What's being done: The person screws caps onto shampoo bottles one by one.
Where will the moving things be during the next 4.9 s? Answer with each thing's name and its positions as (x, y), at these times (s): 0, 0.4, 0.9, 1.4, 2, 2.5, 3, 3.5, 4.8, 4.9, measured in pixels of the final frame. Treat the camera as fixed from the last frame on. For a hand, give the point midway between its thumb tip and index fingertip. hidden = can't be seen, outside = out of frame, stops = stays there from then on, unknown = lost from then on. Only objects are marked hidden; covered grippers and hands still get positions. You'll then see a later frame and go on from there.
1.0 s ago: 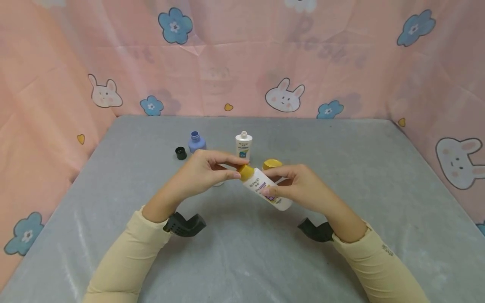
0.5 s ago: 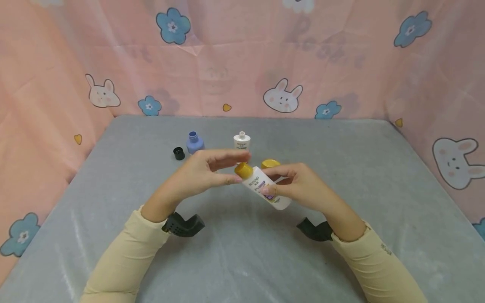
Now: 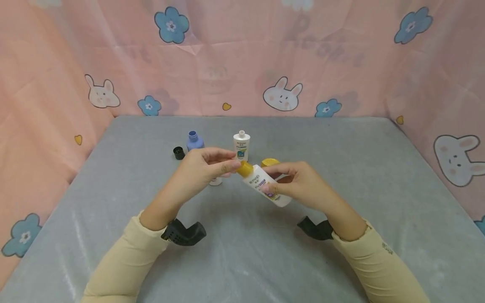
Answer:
left hand: (246, 161) (252, 165) (252, 164) (255, 167) (251, 166) (253, 167) stops

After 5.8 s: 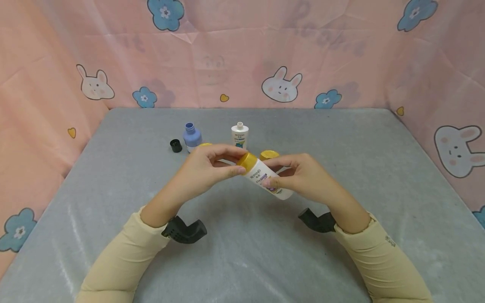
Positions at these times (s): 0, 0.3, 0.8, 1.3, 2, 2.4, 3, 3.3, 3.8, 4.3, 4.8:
white shampoo bottle with purple label: (270, 180) (270, 180) (270, 180) (269, 180) (270, 180) (269, 180) (269, 181) (269, 181) (270, 181) (269, 183) (270, 190)
yellow bottle cap: (247, 162) (246, 163) (245, 165) (245, 165) (246, 165) (246, 166) (247, 165) (247, 165) (246, 165) (247, 167) (247, 173)
left hand: (253, 163) (253, 162) (252, 164) (251, 160) (254, 163) (254, 163) (253, 163) (254, 163) (254, 164) (254, 166) (256, 173)

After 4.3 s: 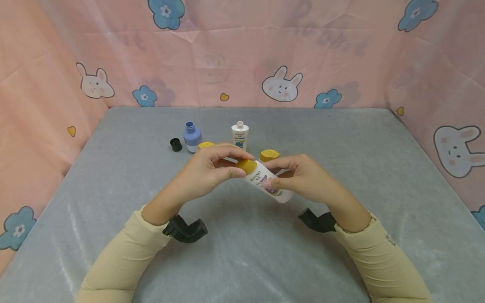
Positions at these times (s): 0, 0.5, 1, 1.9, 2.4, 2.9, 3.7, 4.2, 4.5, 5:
white shampoo bottle with purple label: (269, 183) (271, 190) (272, 172) (271, 178) (271, 184) (271, 178) (271, 180) (270, 179) (271, 181) (268, 186)
yellow bottle cap: (247, 167) (247, 172) (251, 152) (248, 159) (250, 164) (249, 157) (251, 158) (251, 157) (251, 159) (249, 164)
left hand: (255, 166) (256, 172) (255, 152) (256, 161) (257, 164) (258, 159) (257, 159) (256, 159) (257, 160) (255, 164)
right hand: (267, 179) (268, 184) (269, 168) (268, 175) (269, 180) (268, 174) (268, 176) (270, 175) (269, 176) (267, 182)

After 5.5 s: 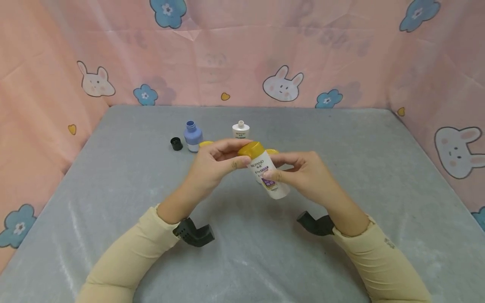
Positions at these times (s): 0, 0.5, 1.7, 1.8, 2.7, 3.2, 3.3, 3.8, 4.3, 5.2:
white shampoo bottle with purple label: (269, 176) (276, 146) (291, 135) (290, 137) (290, 144) stops
yellow bottle cap: (252, 151) (265, 118) (292, 116) (292, 118) (292, 127) stops
left hand: (258, 152) (270, 131) (292, 123) (291, 125) (291, 132) (281, 118) (278, 116) (241, 100) (227, 113) (235, 136)
right hand: (269, 169) (279, 137) (297, 127) (296, 129) (296, 136) (298, 134) (300, 130) (293, 119) (272, 125) (255, 133)

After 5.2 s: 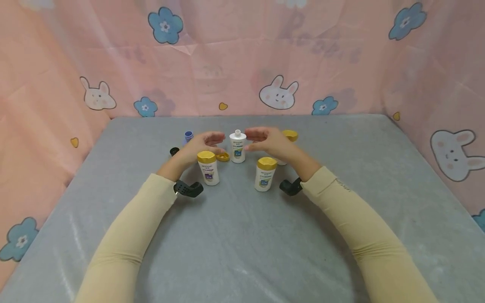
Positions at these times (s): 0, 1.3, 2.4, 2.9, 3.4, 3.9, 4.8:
white shampoo bottle with teal label: (238, 147) (237, 147) (245, 134) (264, 116) (272, 125) (267, 148) (261, 169)
yellow bottle cap: (223, 157) (224, 155) (210, 129) (211, 124) (220, 127) (227, 136) (228, 146)
left hand: (232, 143) (235, 155) (221, 128) (221, 122) (230, 125) (236, 134) (236, 144)
right hand: (251, 140) (246, 145) (252, 133) (271, 114) (278, 119) (273, 143) (263, 162)

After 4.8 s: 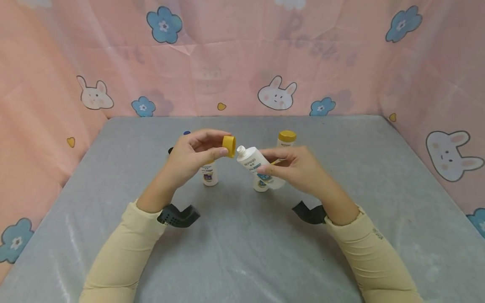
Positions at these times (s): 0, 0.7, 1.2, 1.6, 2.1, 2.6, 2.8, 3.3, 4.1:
yellow bottle cap: (229, 146) (234, 156) (236, 160) stops
left hand: (235, 144) (240, 155) (242, 159) (243, 161) (238, 149) (243, 157) (247, 157) (248, 157) (244, 157)
right hand: (263, 162) (258, 171) stops

